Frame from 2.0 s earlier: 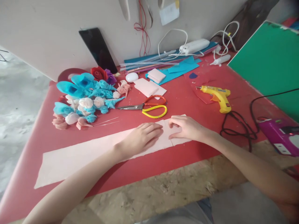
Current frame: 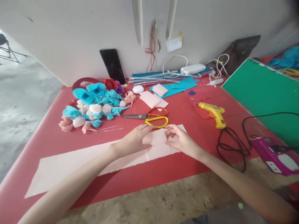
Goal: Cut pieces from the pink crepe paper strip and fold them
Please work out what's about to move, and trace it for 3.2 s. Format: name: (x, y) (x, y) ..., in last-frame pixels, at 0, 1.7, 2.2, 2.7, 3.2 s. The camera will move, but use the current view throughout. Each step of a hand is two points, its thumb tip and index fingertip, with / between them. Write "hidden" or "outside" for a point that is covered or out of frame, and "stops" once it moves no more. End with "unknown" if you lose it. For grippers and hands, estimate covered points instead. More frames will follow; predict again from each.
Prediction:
long pink crepe paper strip with folded end: (107, 153) (157, 146) (156, 147) (155, 160) (154, 156)
right hand: (165, 142)/(165, 130) (171, 94)/(172, 95) (170, 93)/(171, 96) (165, 101)/(163, 102) (158, 112)/(158, 112)

